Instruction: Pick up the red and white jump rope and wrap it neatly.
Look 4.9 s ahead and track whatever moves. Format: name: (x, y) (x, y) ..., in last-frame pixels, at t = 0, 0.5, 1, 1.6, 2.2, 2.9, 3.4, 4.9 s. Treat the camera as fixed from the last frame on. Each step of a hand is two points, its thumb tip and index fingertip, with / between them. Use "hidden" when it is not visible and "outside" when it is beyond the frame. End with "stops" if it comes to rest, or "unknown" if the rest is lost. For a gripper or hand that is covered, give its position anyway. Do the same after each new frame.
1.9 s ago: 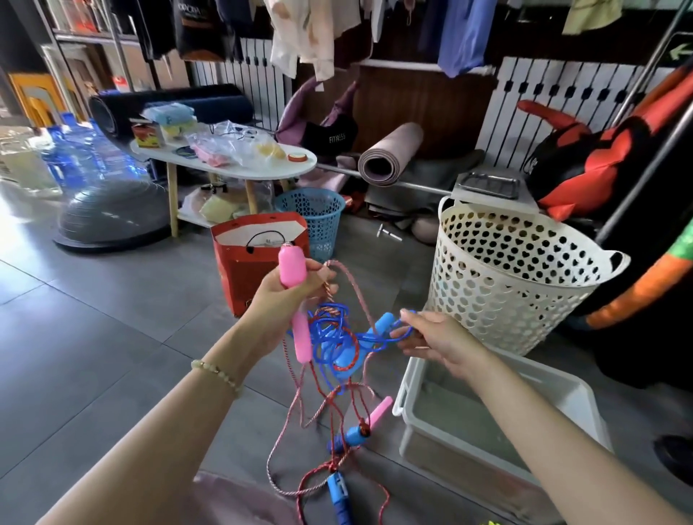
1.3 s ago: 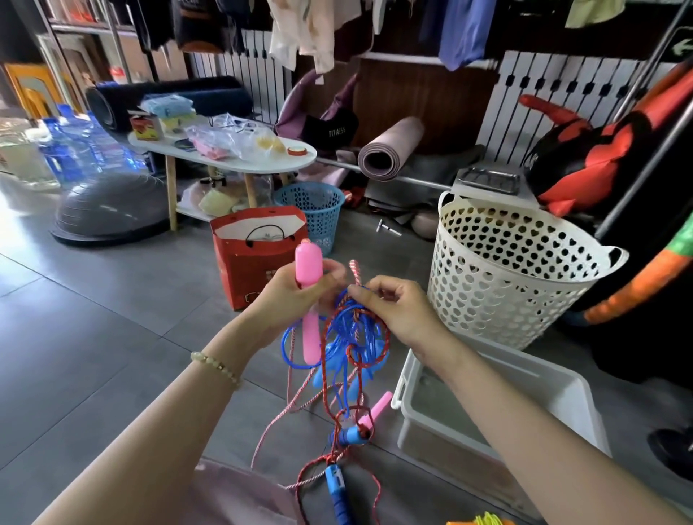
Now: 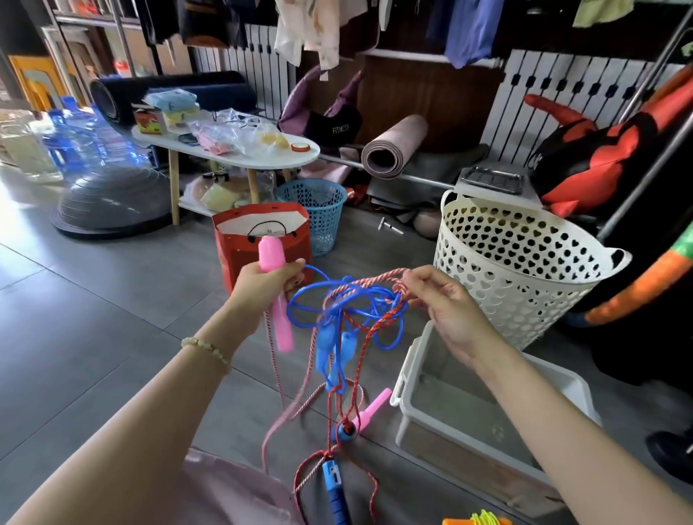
red and white jump rope with pink handles: (279, 308) (328, 322) (356, 310) (355, 340) (355, 362) (346, 315) (372, 285) (369, 272)
blue jump rope with light blue handles: (339, 330) (380, 368) (353, 363) (381, 382) (355, 422) (343, 456) (332, 423) (358, 378)
dark red jump rope with blue and black handles: (341, 444) (341, 437) (334, 436) (337, 452) (328, 479) (328, 479) hidden (338, 465)
left hand: (305, 261)/(302, 273) (346, 273)/(338, 285) (358, 271)/(359, 276) (370, 299)/(370, 298) (357, 292)/(353, 311) (371, 189)/(369, 213) (385, 226)/(404, 245) (374, 284)/(382, 301)
right hand: (399, 278)/(399, 287) (376, 262)/(376, 272) (367, 251)/(371, 257) (379, 245)/(380, 250) (386, 263)/(391, 267) (356, 245)/(339, 242) (412, 60)/(411, 86) (369, 196)/(345, 214)

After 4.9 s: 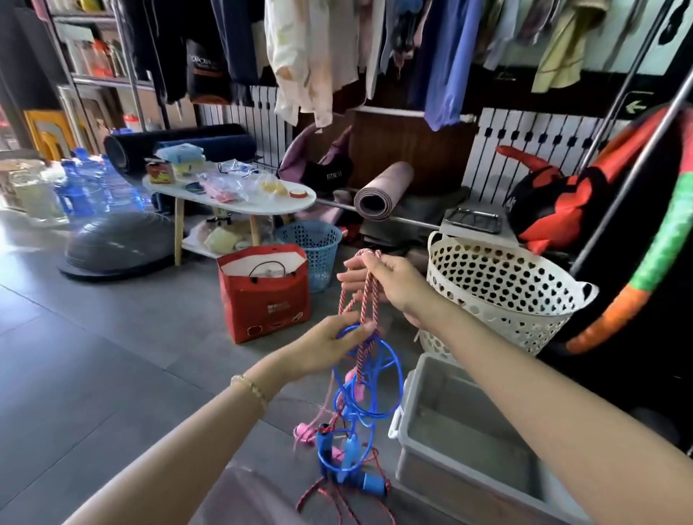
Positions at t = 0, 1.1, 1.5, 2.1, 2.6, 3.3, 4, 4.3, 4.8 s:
red and white jump rope with pink handles: (366, 314) (350, 313) (342, 326) (368, 359) (367, 334) (382, 332) (399, 336) (370, 347) (398, 337)
blue jump rope with light blue handles: (360, 406) (320, 436) (325, 436) (351, 456) (346, 488) (346, 488) (346, 488) (350, 464) (372, 442)
dark red jump rope with blue and black handles: (346, 476) (371, 474) stops
left hand: (370, 324)/(377, 338) (367, 237)/(372, 255) (356, 226)/(364, 244) (380, 274)/(378, 294) (385, 236)/(397, 247) (368, 339)/(374, 357) (371, 347)/(380, 346) (359, 264)/(365, 259) (370, 366)/(373, 355)
right hand: (364, 252)/(344, 267) (354, 322)/(348, 316) (347, 333)/(346, 336) (372, 309)/(371, 328) (368, 320)/(360, 304) (381, 260)/(372, 275) (385, 261)/(378, 271) (345, 333)/(339, 340) (384, 253)/(382, 272)

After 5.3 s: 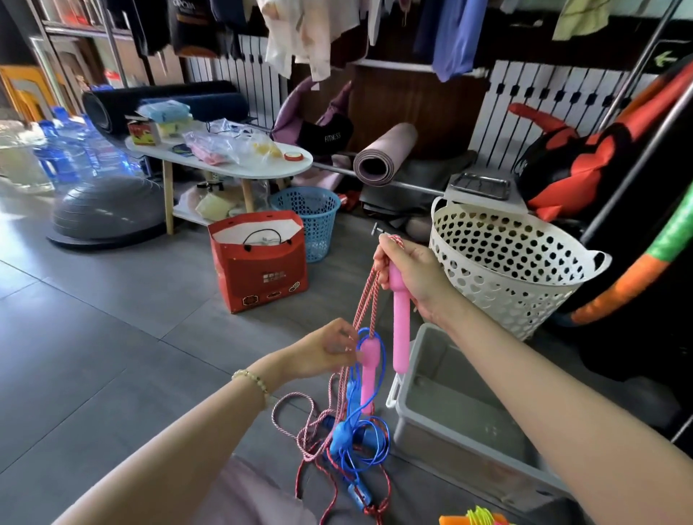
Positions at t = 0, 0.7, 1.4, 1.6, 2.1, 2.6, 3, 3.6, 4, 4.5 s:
red and white jump rope with pink handles: (398, 319) (367, 344) (362, 306) (391, 286) (391, 295) (443, 359) (453, 352) (461, 345) (468, 343) (531, 331)
blue jump rope with light blue handles: (352, 428) (350, 438) (331, 460) stops
left hand: (361, 358)/(357, 343) (369, 349)/(352, 353) (318, 328)/(314, 329) (322, 249)/(318, 251) (408, 270)/(410, 254) (468, 344)/(475, 329) (476, 362)/(451, 330) (483, 354)/(481, 366) (479, 360)/(481, 365) (538, 345)/(539, 356)
right hand: (379, 237)/(376, 258) (376, 258)/(375, 278) (382, 275)/(383, 292) (379, 207)/(363, 226) (411, 198)/(393, 216) (428, 312)/(438, 267) (445, 327)/(450, 294) (456, 318)/(468, 290) (463, 315)/(477, 288) (532, 302)/(553, 274)

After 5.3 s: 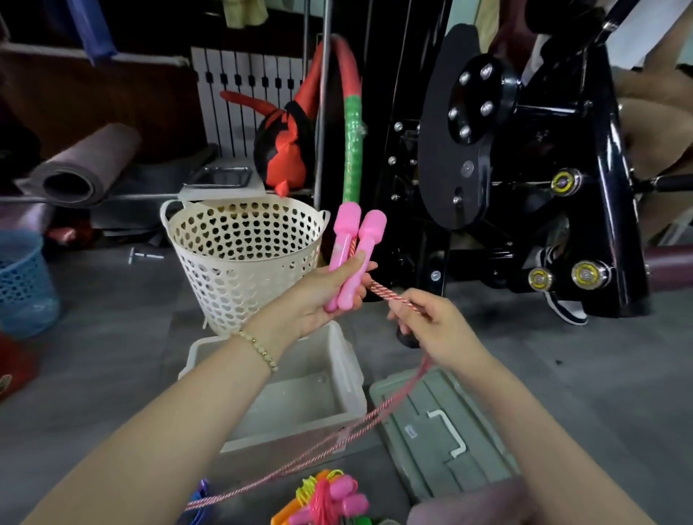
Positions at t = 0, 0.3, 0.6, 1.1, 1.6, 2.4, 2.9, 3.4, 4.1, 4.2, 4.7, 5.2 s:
red and white jump rope with pink handles: (353, 254) (379, 233) (399, 254) (327, 356) (286, 410) (268, 392) (223, 335) (182, 318) (210, 330) (219, 347) (253, 380) (269, 423)
left hand: (365, 255)/(377, 269) (392, 235)/(395, 244) (415, 255)/(417, 271) (333, 370)/(326, 384) (286, 426)/(260, 434) (272, 412)/(247, 426) (223, 331)/(226, 380) (192, 301)/(199, 325) (211, 319)/(214, 346) (226, 333)/(224, 360) (259, 369)/(245, 392) (277, 421)/(245, 439)
right hand: (391, 302)/(391, 317) (427, 271)/(420, 285) (461, 305)/(456, 303) (341, 341)/(350, 343) (254, 381)/(296, 386) (253, 333)/(229, 369) (232, 362)/(217, 353) (249, 362)/(245, 385) (269, 350)/(261, 337) (256, 356)/(257, 347) (252, 348)/(255, 345) (243, 385)/(260, 410)

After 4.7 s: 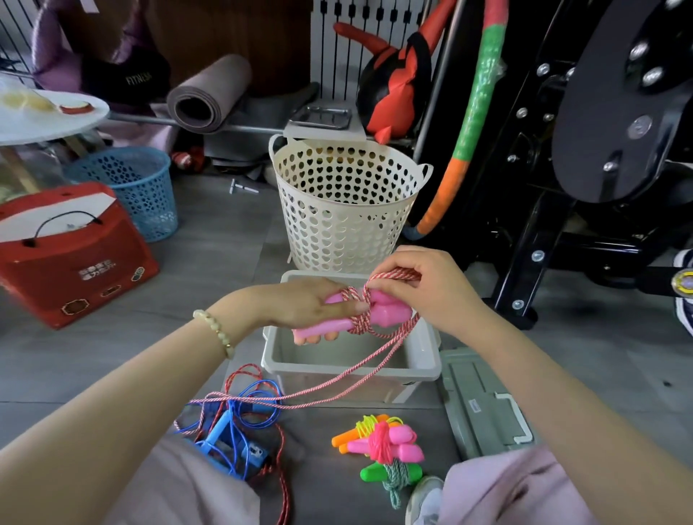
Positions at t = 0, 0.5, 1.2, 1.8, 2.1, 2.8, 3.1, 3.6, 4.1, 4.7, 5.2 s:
red and white jump rope with pink handles: (363, 314) (380, 356) (345, 253) (310, 233) (353, 275) (346, 328) (371, 356) (369, 312) (347, 246) (329, 231) (360, 287)
left hand: (369, 304)/(352, 323) (384, 356)/(355, 364) (337, 237)/(341, 275) (311, 215)/(320, 244) (363, 265)/(352, 289) (362, 321)/(330, 334) (388, 351)/(345, 359) (370, 293)/(352, 330) (339, 224)/(348, 270) (315, 206)/(329, 242) (359, 263)/(357, 292)
right hand: (367, 283)/(369, 281) (359, 315)/(376, 342) (395, 241)/(348, 272) (373, 283)/(369, 292) (376, 265)/(380, 288) (354, 311)/(352, 308) (348, 310)/(355, 321) (425, 219)/(356, 275) (358, 276)/(341, 254) (372, 260)/(359, 277) (372, 256)/(374, 282)

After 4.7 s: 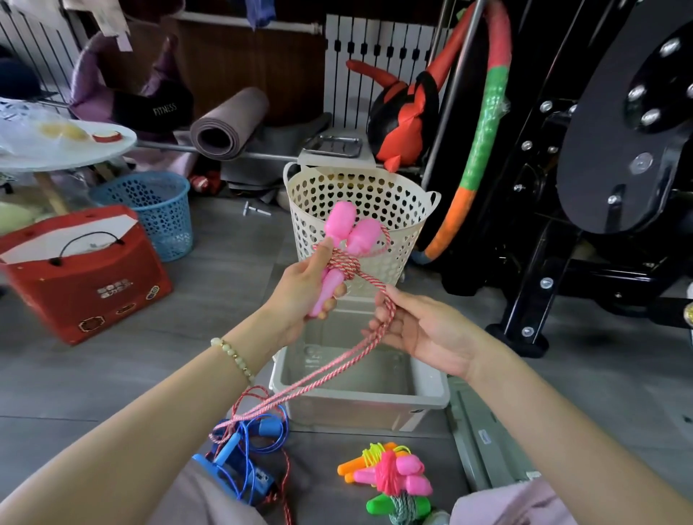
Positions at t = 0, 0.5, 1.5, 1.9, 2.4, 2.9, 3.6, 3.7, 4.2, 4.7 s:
red and white jump rope with pink handles: (341, 260) (370, 315) (366, 319) (358, 283) (342, 295) (365, 333) (365, 334) (365, 329) (355, 289) (345, 321)
left hand: (329, 237)/(341, 271) (370, 290)/(367, 319) (369, 297)/(348, 331) (349, 260)/(356, 296) (350, 273)/(343, 305) (382, 306)/(376, 341) (374, 300)/(353, 358) (367, 299)/(354, 352) (347, 257)/(353, 306) (352, 296)/(351, 318)
right hand: (382, 289)/(370, 305) (383, 286)/(384, 310) (420, 260)/(360, 288) (361, 289)/(363, 312) (342, 327)/(352, 336) (360, 312)/(367, 306) (408, 267)/(347, 291) (408, 278)/(350, 288) (346, 314)/(343, 310) (367, 306)/(365, 313)

